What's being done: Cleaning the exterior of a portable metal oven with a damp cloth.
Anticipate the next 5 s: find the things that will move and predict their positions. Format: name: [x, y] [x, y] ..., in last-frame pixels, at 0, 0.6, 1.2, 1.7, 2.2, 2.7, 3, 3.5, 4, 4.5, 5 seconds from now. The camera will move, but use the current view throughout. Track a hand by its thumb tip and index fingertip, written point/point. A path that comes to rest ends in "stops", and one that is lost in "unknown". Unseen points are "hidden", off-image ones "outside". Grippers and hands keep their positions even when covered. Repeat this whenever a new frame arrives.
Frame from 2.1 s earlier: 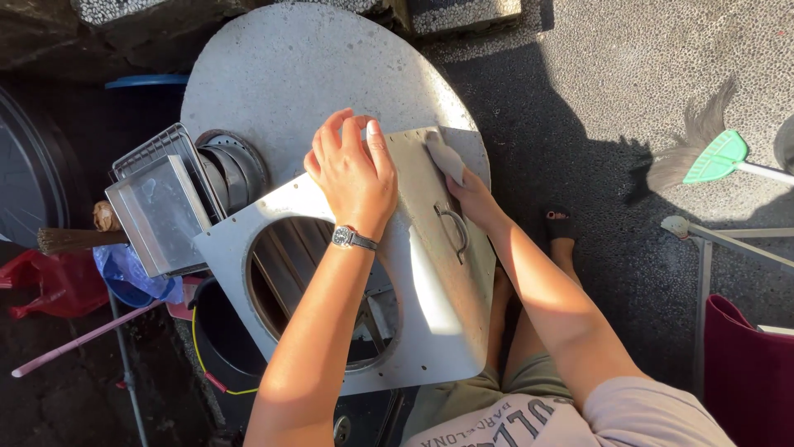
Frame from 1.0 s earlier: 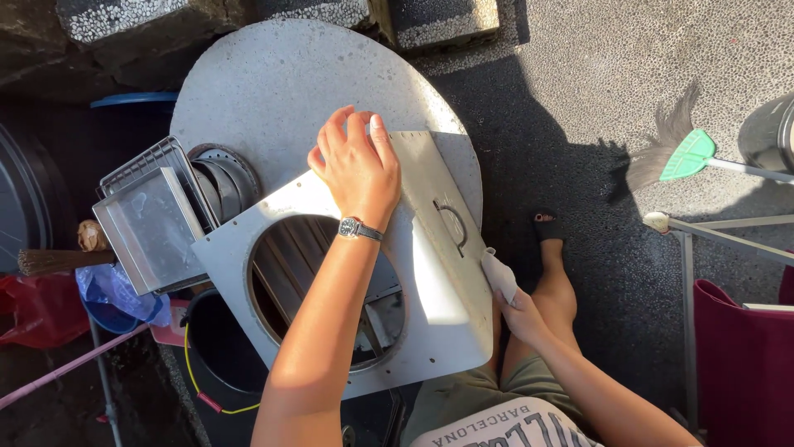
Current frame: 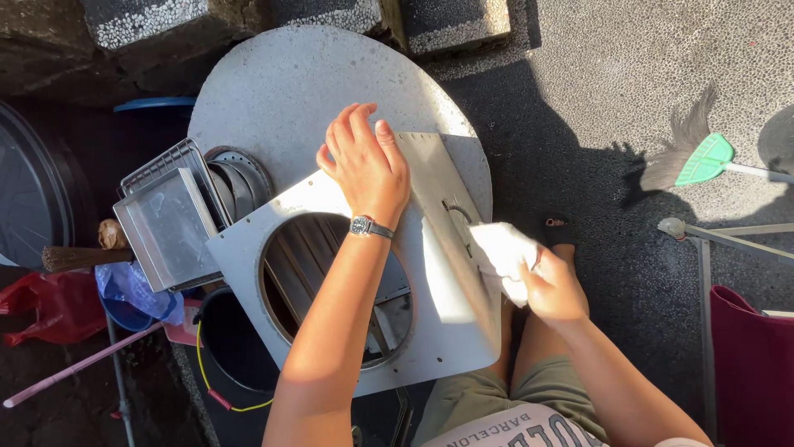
white cleaning cloth: [504, 253] [473, 239] [494, 254] [490, 217] [505, 244] [497, 243] [456, 168] [434, 152] [424, 156] [483, 231] [432, 151]
left hand: [382, 121]/[372, 104] [384, 122]/[381, 113] [380, 123]/[378, 118] [381, 125]/[375, 122] [381, 123]/[375, 121] [384, 122]/[377, 121] [381, 120]/[376, 115] [373, 108]/[364, 97] [360, 104]/[351, 95] [359, 101]/[348, 95] [352, 110]/[346, 107]
right hand: [517, 259]/[507, 244] [496, 252]/[481, 239] [498, 274]/[490, 262] [503, 237]/[495, 221] [511, 243]/[499, 232] [493, 229]/[485, 237] [461, 174]/[458, 172] [454, 165]/[426, 145] [444, 175]/[407, 153] [491, 249]/[476, 235] [435, 174]/[429, 173]

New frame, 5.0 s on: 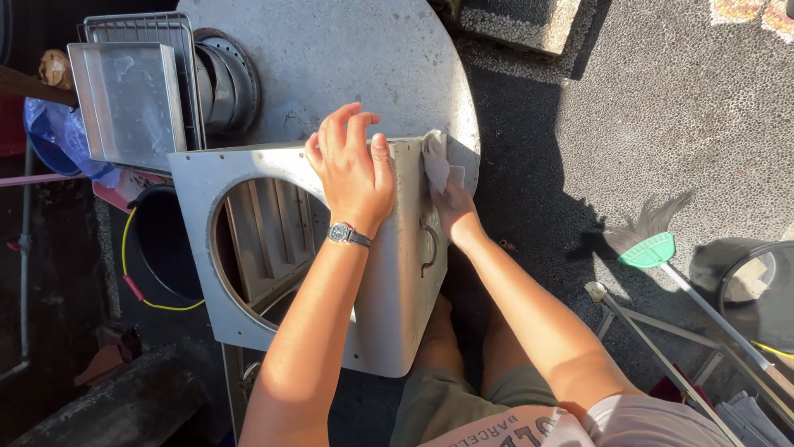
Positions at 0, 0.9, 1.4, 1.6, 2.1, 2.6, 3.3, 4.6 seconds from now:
white cleaning cloth: [439, 165] [446, 272] [453, 190] [428, 182] [462, 264] [449, 312] [447, 236] [453, 245]
left hand: [378, 132]/[373, 120] [380, 129]/[374, 119] [378, 135]/[371, 128] [382, 136]/[375, 129] [386, 129]/[382, 124] [390, 130]/[387, 126] [394, 130]/[391, 128] [385, 129]/[380, 126]
right hand: [433, 190]/[429, 184] [444, 296]/[442, 292] [449, 205]/[441, 202] [428, 214]/[420, 211] [465, 281]/[459, 252] [448, 295]/[448, 295] [460, 266]/[443, 243] [450, 251]/[439, 259]

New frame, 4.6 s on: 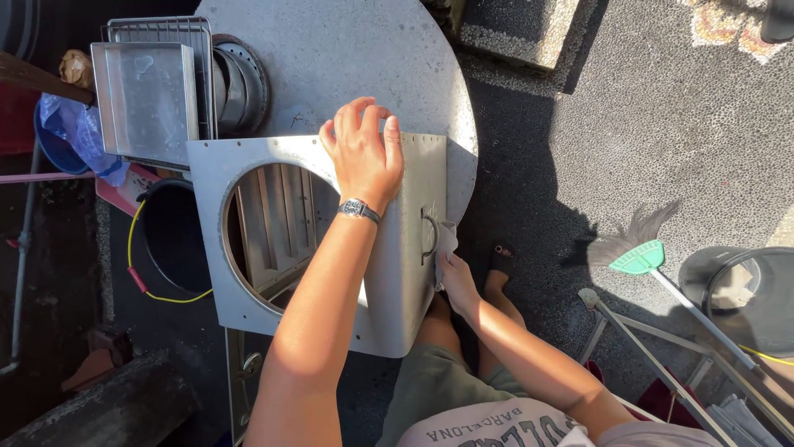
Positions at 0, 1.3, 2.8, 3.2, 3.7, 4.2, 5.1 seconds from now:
white cleaning cloth: [444, 246] outside [370, 436] outside [389, 356] [409, 330] [435, 384]
left hand: [393, 120]/[388, 119] outside outside outside [338, 398]/[337, 395] [358, 335]/[342, 326] [446, 371]/[443, 345]
right hand: [441, 251]/[430, 259] outside/[390, 432] outside/[459, 446] [445, 412]/[445, 397] [474, 365]/[470, 349] [441, 307]/[462, 292] [455, 375]/[492, 345]

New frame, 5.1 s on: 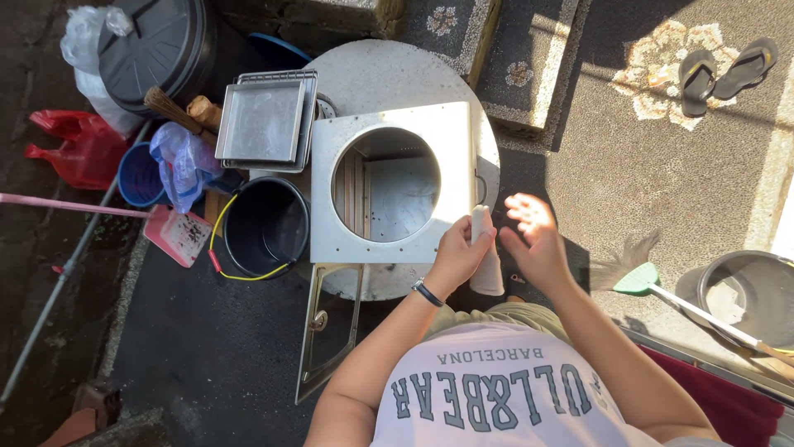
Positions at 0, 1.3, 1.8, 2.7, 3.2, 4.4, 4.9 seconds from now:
white cleaning cloth: [485, 252] [495, 172] [492, 207] [495, 245] [480, 110] [367, 247] [211, 280]
left hand: [495, 232]/[490, 224] [476, 116]/[462, 92] [474, 115]/[461, 91] [478, 111]/[464, 91] [474, 109]/[461, 89] [356, 267]/[347, 261] [191, 288]/[192, 287]
right hand: [502, 227]/[526, 196] [491, 185]/[492, 166] [488, 219]/[493, 204] [491, 250]/[489, 242] [479, 129]/[483, 107] [381, 231]/[366, 234] [233, 271]/[222, 264]

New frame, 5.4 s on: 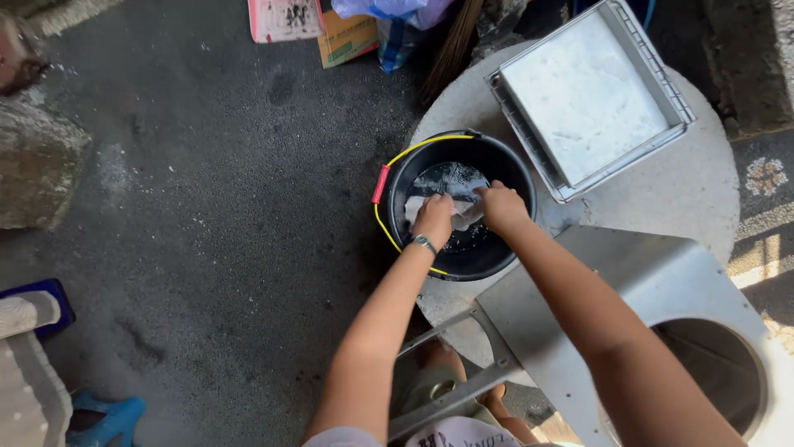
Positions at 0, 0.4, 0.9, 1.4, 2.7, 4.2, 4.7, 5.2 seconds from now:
white cleaning cloth: [457, 214] [454, 209] [453, 204] [453, 193] [449, 206] hidden [450, 190] outside
left hand: [453, 208]/[453, 207] [450, 211]/[444, 206] [447, 202]/[441, 197] [456, 209]/[452, 210] [452, 178]/[457, 189] [468, 208]/[470, 211] [464, 211]/[446, 183] outside
right hand: [490, 210]/[475, 191] [469, 219]/[468, 215] [472, 203]/[451, 182] [466, 203]/[470, 191] [457, 230]/[454, 221] [455, 185]/[463, 190] [458, 167]/[459, 170] outside

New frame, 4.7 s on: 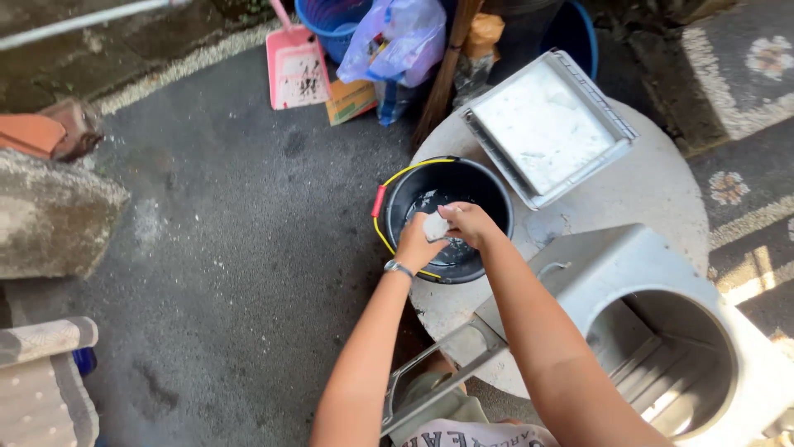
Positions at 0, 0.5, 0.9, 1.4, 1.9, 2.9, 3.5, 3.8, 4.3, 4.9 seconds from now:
white cleaning cloth: [435, 227] outside outside outside outside outside outside outside [691, 329] [679, 327]
left hand: [448, 242]/[431, 220] outside outside outside outside outside outside outside outside outside
right hand: [440, 208]/[442, 211] outside outside outside outside outside outside outside [700, 338]/[669, 316] [674, 334]/[672, 322]

